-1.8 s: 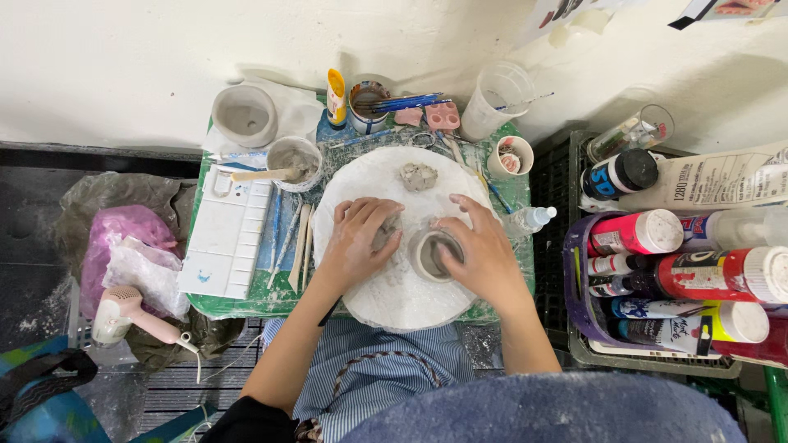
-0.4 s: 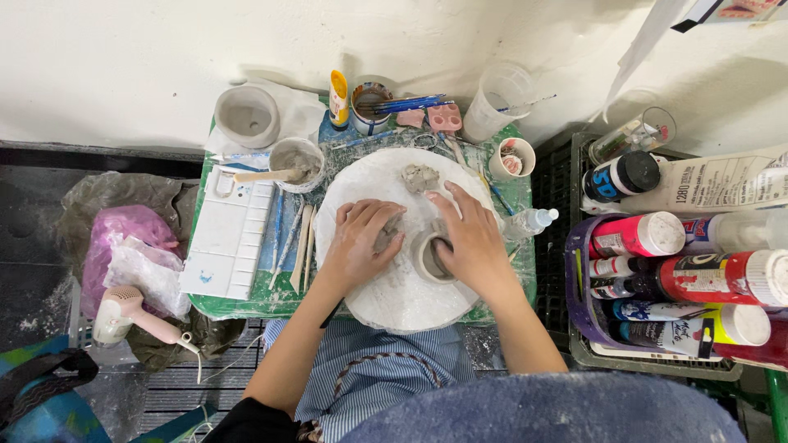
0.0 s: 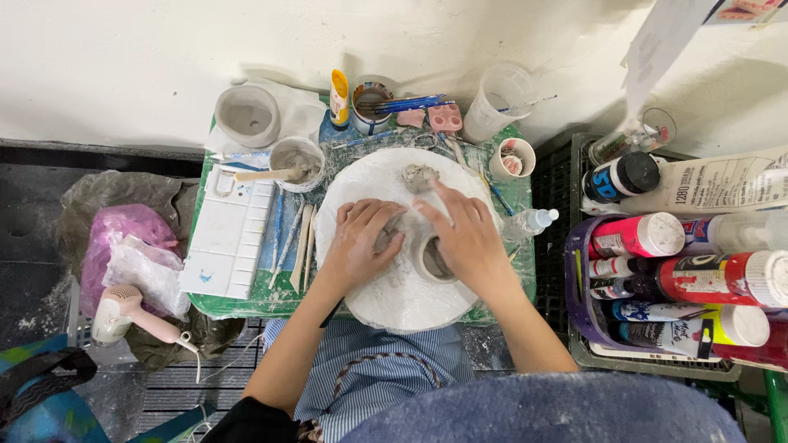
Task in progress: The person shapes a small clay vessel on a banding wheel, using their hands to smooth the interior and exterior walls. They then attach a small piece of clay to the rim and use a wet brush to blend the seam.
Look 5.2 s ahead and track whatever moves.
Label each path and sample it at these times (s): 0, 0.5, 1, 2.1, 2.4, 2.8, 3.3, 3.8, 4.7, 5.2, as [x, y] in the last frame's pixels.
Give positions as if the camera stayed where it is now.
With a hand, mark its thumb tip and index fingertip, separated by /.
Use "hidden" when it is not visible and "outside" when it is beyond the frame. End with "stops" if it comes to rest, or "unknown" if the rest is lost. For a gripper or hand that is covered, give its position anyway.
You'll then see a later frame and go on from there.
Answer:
right hand: [442, 234]/[420, 198] [443, 245]/[436, 196] [442, 234]/[420, 198] [445, 240]/[446, 228] [440, 240]/[444, 230] [448, 243]/[451, 223] [428, 277]/[449, 229] [413, 282]/[426, 234] [446, 241]/[457, 229] [445, 250]/[458, 222]

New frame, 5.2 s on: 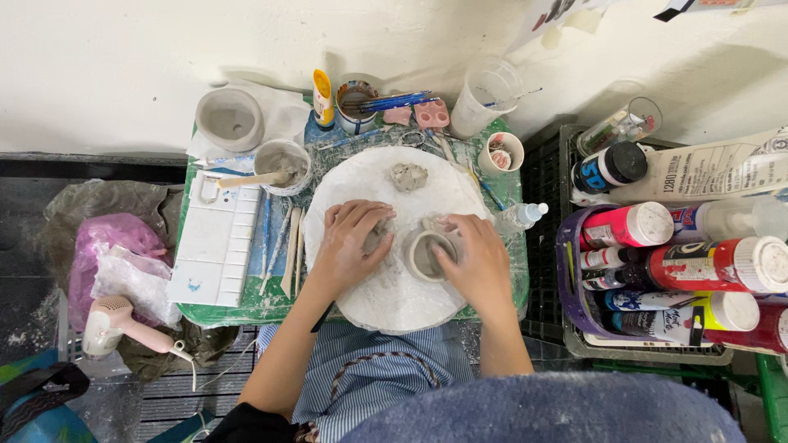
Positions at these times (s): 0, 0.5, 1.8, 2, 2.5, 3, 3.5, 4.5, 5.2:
thin blue paintbrush: hidden hidden [535, 98] [543, 109] [535, 142] [561, 178] [479, 270] [465, 288] [489, 256]
right hand: [435, 251]/[447, 222] [432, 242]/[430, 207] [565, 89]/[557, 82] [581, 107]/[573, 95] [564, 155]/[550, 139] [575, 192]/[582, 181] [483, 268]/[490, 265] [470, 285]/[466, 279] [501, 259]/[495, 256]

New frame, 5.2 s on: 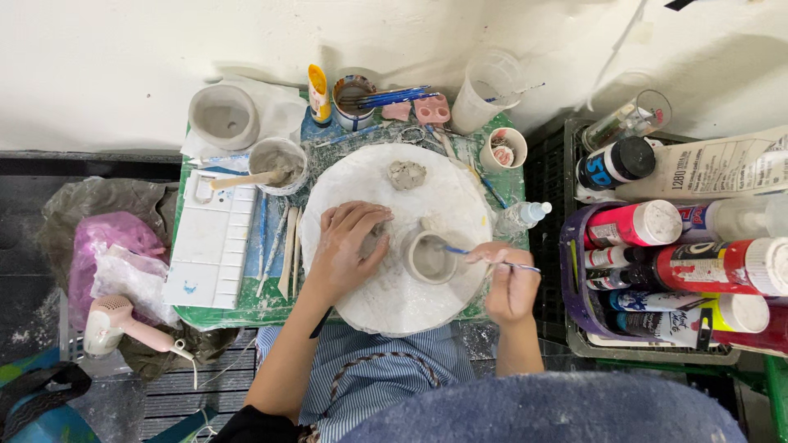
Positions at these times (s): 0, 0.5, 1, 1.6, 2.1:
thin blue paintbrush: [488, 257] [493, 268] [497, 268] [490, 268] [479, 273]
right hand: [501, 260]/[495, 257] [510, 269]/[501, 261] [514, 272]/[507, 264] [504, 269]/[494, 264] [490, 268]/[480, 268]

